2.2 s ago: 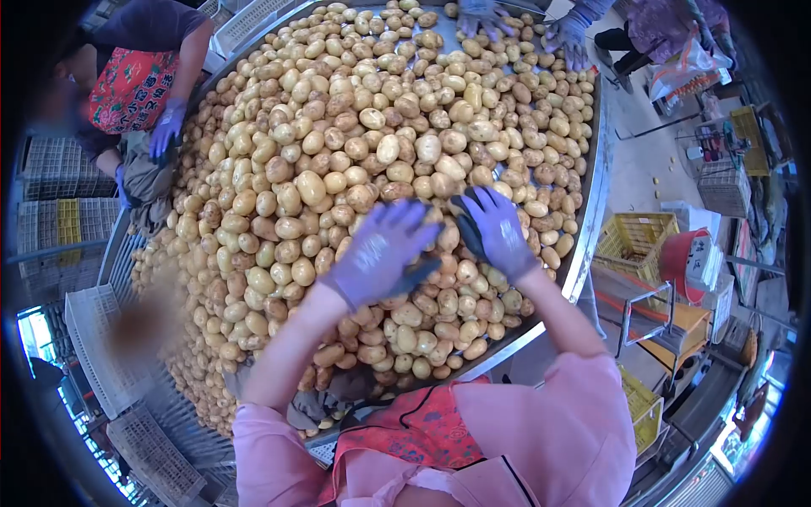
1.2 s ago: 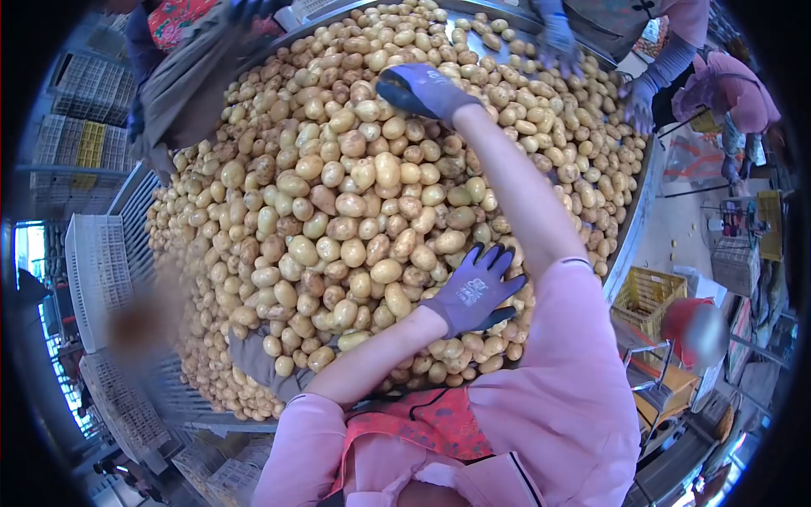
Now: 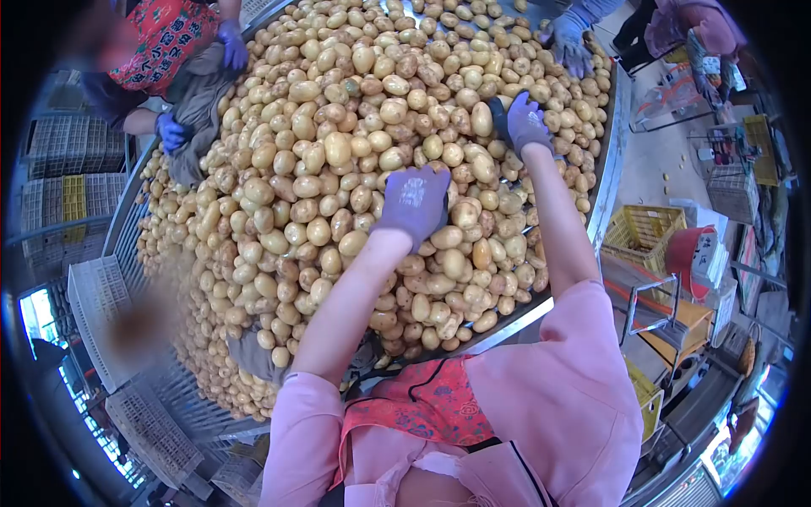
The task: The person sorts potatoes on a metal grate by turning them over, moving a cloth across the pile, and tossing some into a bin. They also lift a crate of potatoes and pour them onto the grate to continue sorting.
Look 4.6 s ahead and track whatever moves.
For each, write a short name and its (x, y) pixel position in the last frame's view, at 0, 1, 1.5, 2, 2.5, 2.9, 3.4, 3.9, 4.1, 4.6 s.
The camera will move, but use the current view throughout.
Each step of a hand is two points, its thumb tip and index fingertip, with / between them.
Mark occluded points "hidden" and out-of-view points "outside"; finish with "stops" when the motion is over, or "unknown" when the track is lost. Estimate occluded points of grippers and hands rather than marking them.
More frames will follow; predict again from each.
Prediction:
small yellow potato: hidden hidden hidden hidden hidden hidden (314, 262) (569, 372) hidden hidden
left hand: (439, 197)/(436, 184) (424, 353)/(423, 326) (368, 317)/(352, 291) (309, 323)/(293, 310) (238, 312)/(228, 303) (236, 293)/(223, 285) (256, 321)/(248, 299) (415, 345)/(414, 317) (418, 329)/(421, 301) (411, 284)/(417, 249)
right hand: (490, 105)/(522, 97) (560, 380)/(573, 369) (463, 266)/(495, 233) (437, 142)/(444, 120) (276, 225)/(271, 203) (272, 241)/(263, 213) (315, 253)/(302, 255) (562, 370)/(571, 359) (582, 363)/(599, 365) (514, 135)/(548, 123)

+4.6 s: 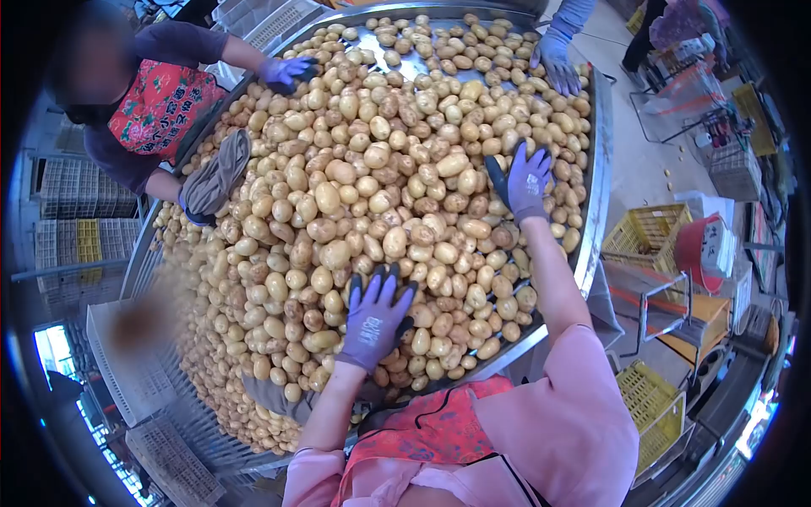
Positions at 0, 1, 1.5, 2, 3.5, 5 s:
grey-brown cloth: (289, 401) (289, 401) (289, 401) (289, 401) (324, 401) (304, 333)
left hand: (406, 318)/(408, 285) (430, 254)/(433, 206) (447, 171)/(447, 140) (393, 197)/(398, 172) (306, 400)/(280, 398) (266, 386)/(252, 365)
right hand: (496, 162)/(528, 144) (485, 240)/(491, 219) (494, 173)/(511, 147) (442, 187)/(442, 165) (340, 276)/(324, 248) (328, 300)/(301, 277)

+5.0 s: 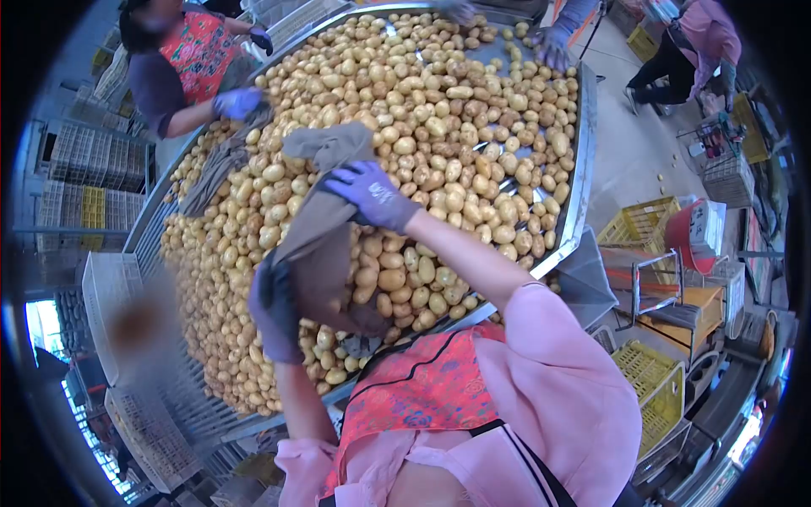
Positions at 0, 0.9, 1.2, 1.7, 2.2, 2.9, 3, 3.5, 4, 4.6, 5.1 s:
grey-brown cloth: (322, 234) (439, 199) (413, 136) (402, 111) (407, 136) (405, 172) (401, 172) (385, 105) (394, 110) (404, 184) (411, 119)
left hand: (277, 278)/(268, 252) (368, 254)/(367, 241) (287, 139)/(281, 128) (390, 124)/(389, 96) (377, 137)/(382, 111) (311, 257)/(311, 214) (340, 244)/(333, 204) (340, 152)/(353, 133) (361, 163)/(368, 135) (357, 249)/(351, 210) (384, 150)/(392, 127)
right hand: (347, 211)/(327, 183) (564, 177)/(569, 172) (552, 62)/(555, 63) (428, 64)/(445, 52) (436, 115)/(435, 110) (518, 225)/(520, 205) (482, 210)/(487, 187) (431, 95)/(431, 77) (424, 101)/(428, 101) (448, 223)/(468, 194) (429, 104)/(438, 83)

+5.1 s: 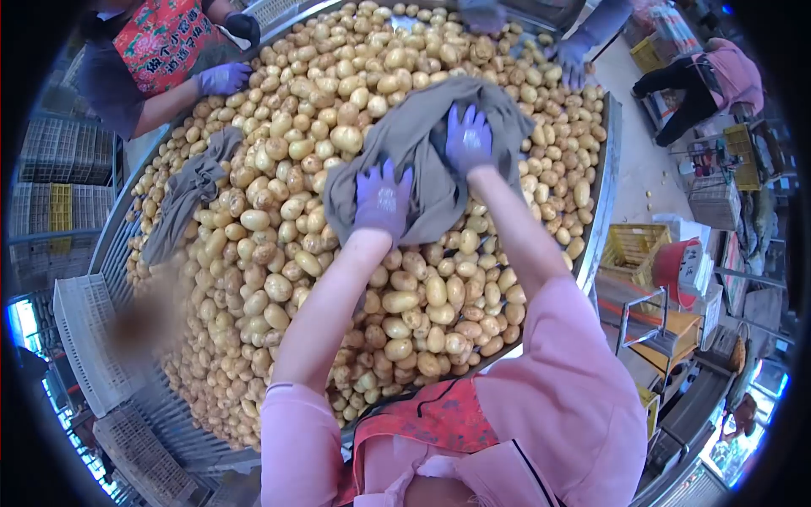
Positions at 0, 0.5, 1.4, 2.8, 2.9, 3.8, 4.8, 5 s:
grey-brown cloth: (424, 155) (408, 227) (407, 272) (407, 272) (407, 272) (407, 272) (443, 238) (441, 235)
round yellow potato: hidden hidden hidden (372, 256) (412, 283) hidden hidden hidden
brownish oval potato: hidden hidden hidden (395, 230) (424, 243) hidden hidden hidden
oblong tan potato: hidden hidden hidden hidden hidden (374, 207) (554, 364) hidden
left hand: (392, 199)/(403, 168) (368, 292)/(360, 263) (327, 226)/(313, 214) (393, 282)/(365, 229) (414, 296)/(394, 247) (381, 216)/(377, 195) (384, 295)/(379, 279) (388, 291)/(381, 288)
right hand: (444, 132)/(458, 106) (422, 82)/(416, 73) (596, 383)/(597, 389) (393, 249)/(383, 216) (402, 286)/(404, 243) (479, 193)/(494, 166) (565, 334)/(578, 324) (538, 254)/(550, 237)

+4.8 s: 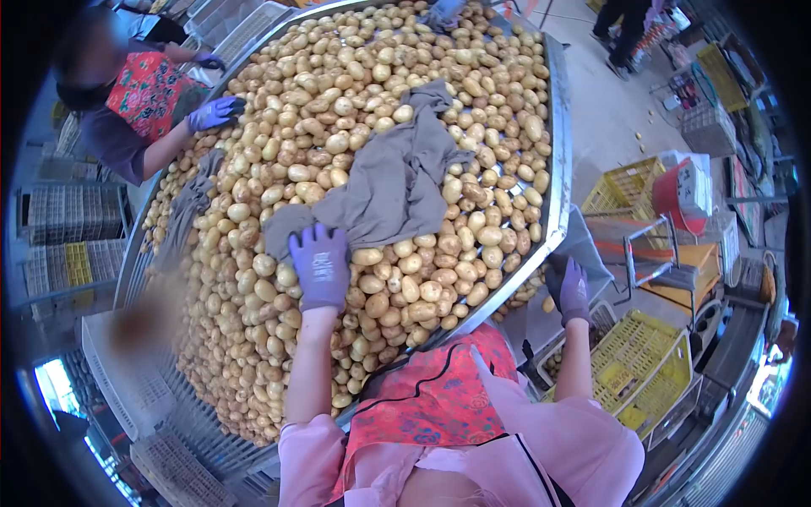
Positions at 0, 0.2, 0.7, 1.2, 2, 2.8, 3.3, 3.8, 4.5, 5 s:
grey-brown cloth: (387, 188) (381, 184) (372, 191) (359, 204) (358, 216) (384, 198) (384, 198) (384, 198) (384, 198) (316, 195)
handful of yellow potatoes: hidden hidden hidden hidden hidden (357, 170) (655, 261) (525, 381) hidden hidden
left hand: (345, 249)/(336, 233) (343, 241)/(338, 240) (368, 229)/(360, 234) (368, 257)/(355, 268) (371, 256)/(366, 257) (281, 167)/(272, 152) (340, 323)/(330, 290) (459, 392)/(466, 346) (347, 292)/(320, 256) (252, 203)/(242, 196)
right hand: (551, 270)/(565, 258) (486, 185)/(493, 166) (349, 102)/(345, 97) (348, 103)/(348, 89) (288, 139)/(281, 136) (369, 141)/(336, 150) (647, 258)/(648, 249) (507, 388)/(527, 362) (489, 271)/(501, 246) (406, 143)/(405, 129)

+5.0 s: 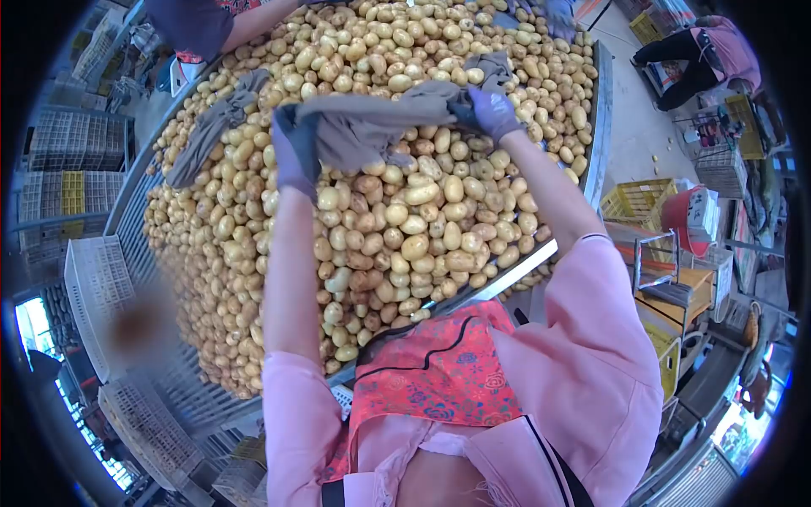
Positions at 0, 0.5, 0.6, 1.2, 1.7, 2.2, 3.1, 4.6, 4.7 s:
grey-brown cloth: (374, 124) (436, 188) (436, 178) (435, 88) (449, 176) (443, 102) (452, 190) (297, 197) (297, 197)
left hand: (314, 111)/(302, 103) (313, 284)/(312, 258) (344, 296)/(351, 267) (392, 117)/(413, 96) (343, 281)/(357, 255) (398, 154)/(417, 127) (395, 262)/(406, 233) (284, 239)/(252, 212) (296, 229)/(256, 208)
right hand: (468, 99)/(467, 87) (527, 226)/(537, 211) (487, 248)/(496, 226) (466, 78)/(469, 60) (519, 229)/(532, 211) (437, 118)/(434, 96) (484, 210)/(472, 186) (448, 31)/(457, 19) (435, 29)/(449, 24)

